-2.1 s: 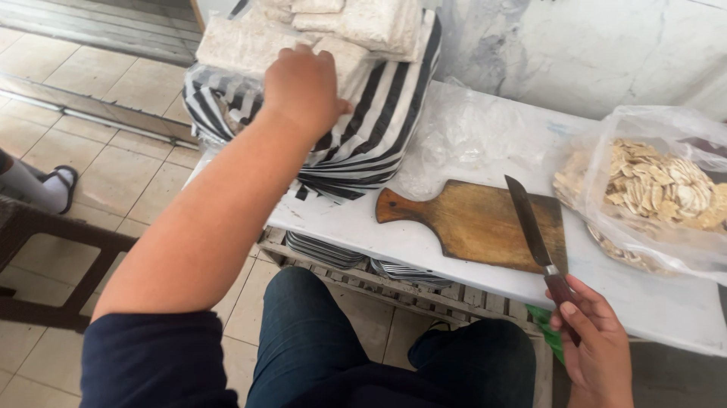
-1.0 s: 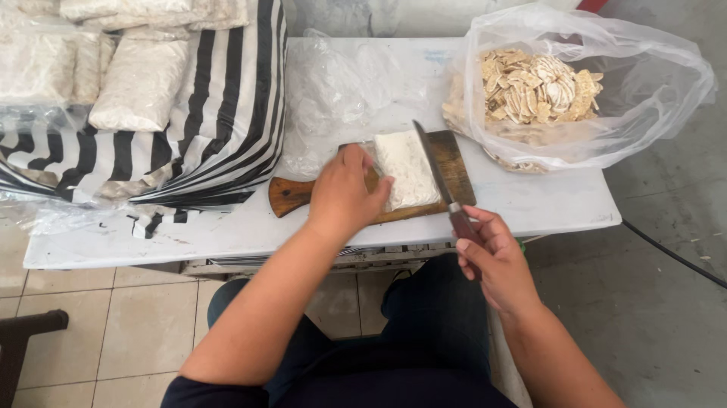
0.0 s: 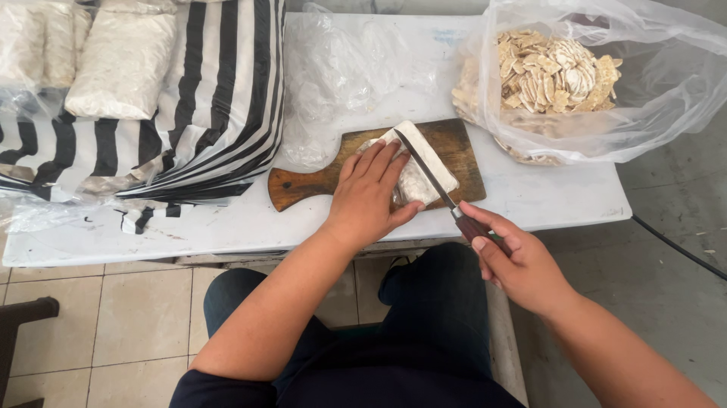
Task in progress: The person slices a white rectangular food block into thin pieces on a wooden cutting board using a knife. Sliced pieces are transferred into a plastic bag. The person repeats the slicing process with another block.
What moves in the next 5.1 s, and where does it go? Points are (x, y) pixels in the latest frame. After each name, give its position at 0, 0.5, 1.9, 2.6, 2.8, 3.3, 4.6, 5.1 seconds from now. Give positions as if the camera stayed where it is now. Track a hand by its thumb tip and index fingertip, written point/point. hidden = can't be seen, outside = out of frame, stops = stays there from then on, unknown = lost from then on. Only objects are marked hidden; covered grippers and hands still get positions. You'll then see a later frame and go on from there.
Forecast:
knife with wooden handle: (444, 196) (446, 198) (424, 169) (432, 179) (425, 171) (434, 184) (499, 219) (432, 112)
white tempeh block: (416, 168) (413, 167) (409, 161) (410, 162) (409, 158) (408, 158) (389, 156) (399, 153)
clear plastic wrapper: (409, 168) (399, 166) (393, 160) (394, 160) (394, 156) (394, 156) (383, 156) (394, 153)
left hand: (419, 205)/(403, 154) (414, 218)/(393, 170) (422, 203)/(411, 162) (420, 197)/(407, 158) (419, 195)/(405, 156) (416, 193)/(403, 156) (387, 190)/(375, 146) (400, 173)/(375, 120)
right hand: (474, 244)/(462, 207) (478, 243)/(462, 206) (452, 209)/(434, 173) (461, 218)/(441, 183) (455, 210)/(436, 176) (464, 224)/(445, 188) (530, 262)/(507, 244) (417, 148)/(428, 147)

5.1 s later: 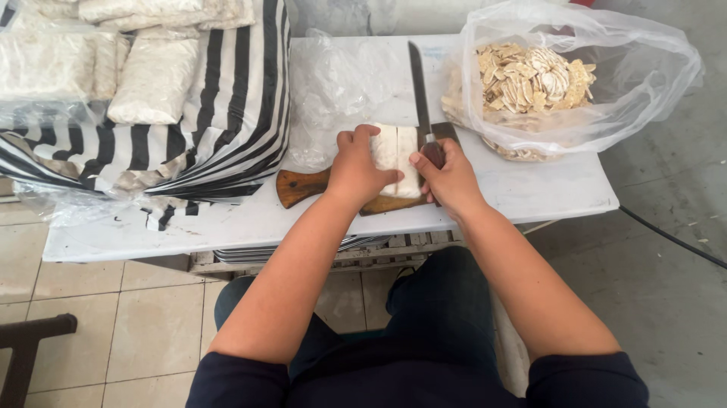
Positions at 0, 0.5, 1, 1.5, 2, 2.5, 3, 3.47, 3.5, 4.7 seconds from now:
knife with wooden handle: (425, 122) (443, 106) (427, 105) (435, 103) (497, 101) (503, 97) (464, 67) (471, 68) (472, 68) (463, 69)
white tempeh block: (396, 160) (406, 145) (394, 150) (409, 151) (458, 156) (457, 146) (407, 138) (392, 138) (392, 138) (365, 148)
white tempeh half strip: hidden hidden (376, 142) (359, 142) (360, 138) hidden hidden hidden hidden (382, 159)
clear plastic wrapper: (392, 160) (400, 145) (391, 149) (389, 149) (422, 153) (433, 145) (417, 172) (410, 161) (411, 161) (401, 149)
left hand: (399, 178)/(374, 131) (397, 154)/(382, 115) (409, 137)/(385, 123) (368, 118)/(368, 124) (358, 103)/(357, 110) (431, 141)/(418, 119) (421, 148)/(420, 128) (406, 150)/(392, 127) (405, 148)/(390, 127) (374, 133)/(371, 111)
right hand: (413, 154)/(423, 154) (420, 146)/(433, 135) (409, 151)/(418, 136) (417, 151)/(424, 133) (465, 163)/(477, 123) (461, 154)/(481, 123) (436, 127)/(452, 103) (432, 125)/(453, 99) (433, 126)/(454, 99) (425, 124)/(443, 97)

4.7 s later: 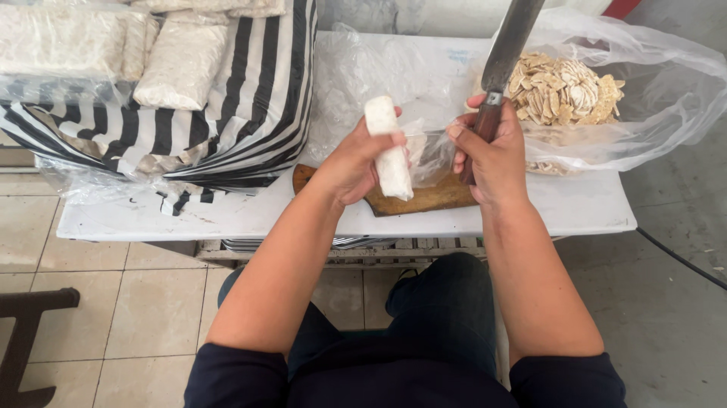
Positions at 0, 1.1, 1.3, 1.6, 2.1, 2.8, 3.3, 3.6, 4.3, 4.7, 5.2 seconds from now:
knife with wooden handle: (496, 77) (602, 109) (596, 122) (577, 126) (538, 118) (510, 170) (484, 202) (480, 211) (473, 206) (471, 206) (468, 199)
white tempeh block: (389, 148) (502, 153) (498, 168) (485, 177) (457, 180) (386, 148) (422, 166) (419, 172) (421, 173) (420, 173) (414, 170)
white tempeh half strip: (416, 151) (416, 151) (416, 151) (416, 151) (416, 151) (406, 163) (429, 174) (427, 180) (428, 178) (428, 177) (422, 173)
clear plastic wrapper: (426, 153) (337, 62) (340, 93) (347, 102) (338, 135) stops
left hand: (399, 135)/(397, 112) (350, 103)/(348, 97) (348, 118)/(348, 103) (350, 115)/(353, 106) (436, 164)/(433, 148) (392, 155)/(371, 124) (417, 197)/(415, 134) (411, 202)/(413, 147) (444, 195)/(446, 165) (446, 194)/(445, 165) (443, 183)/(446, 167)
right hand: (452, 130)/(472, 104) (543, 142)/(570, 124) (536, 159)/(562, 140) (519, 167)/(546, 146) (493, 167)/(511, 141) (486, 210)/(487, 191) (490, 237)/(490, 204) (493, 241)/(485, 210) (483, 230)/(479, 209) (479, 231)/(473, 207) (480, 233)/(475, 198)

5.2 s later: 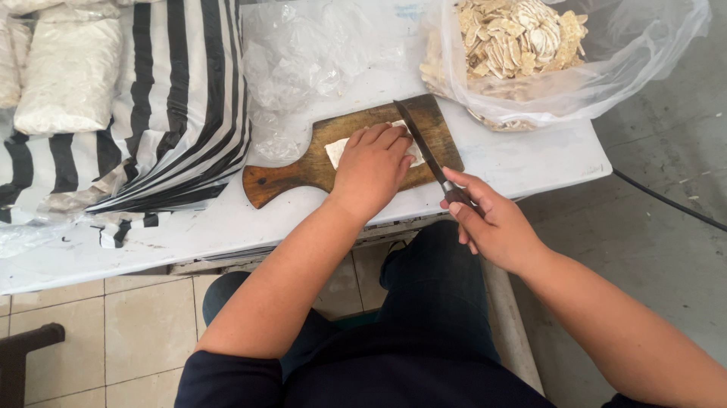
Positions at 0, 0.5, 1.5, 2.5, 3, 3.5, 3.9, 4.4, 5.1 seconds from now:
knife with wooden handle: (437, 173) (432, 171) (433, 173) (436, 178) (421, 156) (434, 178) (421, 157) (420, 154) (430, 179)
right hand: (455, 209)/(445, 171) (447, 204)/(436, 167) (449, 205)/(438, 168) (453, 208)/(439, 171) (438, 185)/(427, 152) (451, 209)/(438, 173) (437, 185)/(425, 153) (435, 183)/(425, 149) (445, 205)/(432, 170)

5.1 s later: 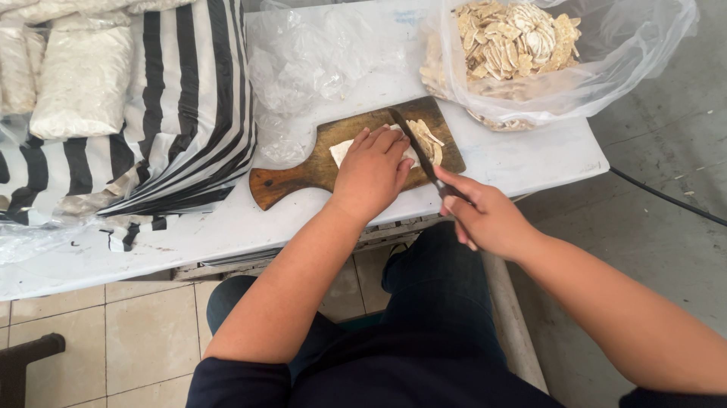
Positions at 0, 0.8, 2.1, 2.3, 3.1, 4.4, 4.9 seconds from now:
knife with wooden handle: (434, 179) (435, 177) (416, 160) (429, 152) (415, 153) (428, 179) (421, 158)
right hand: (449, 204)/(435, 171) (452, 205)/(438, 172) (434, 189)/(421, 158) (444, 178)/(433, 147) (431, 180)/(418, 148) (448, 209)/(433, 175) (442, 191)/(428, 159)

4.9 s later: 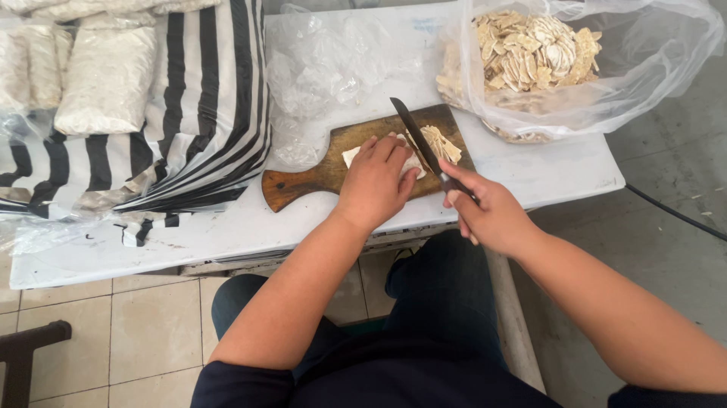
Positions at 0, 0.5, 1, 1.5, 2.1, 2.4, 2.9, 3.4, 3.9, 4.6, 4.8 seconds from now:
knife with wooden handle: (433, 163) (426, 175) (437, 183) (420, 161) (429, 181) (429, 156) (437, 190) (425, 159) (423, 179) (431, 186) (417, 170)
right hand: (453, 197)/(440, 164) (441, 202)/(429, 169) (457, 213)/(442, 178) (437, 189)/(425, 157) (446, 212)/(433, 178) (444, 184)/(434, 152) (458, 225)/(444, 185) (444, 192)/(433, 159) (442, 211)/(428, 178) (452, 218)/(437, 183) (434, 201)/(422, 168)

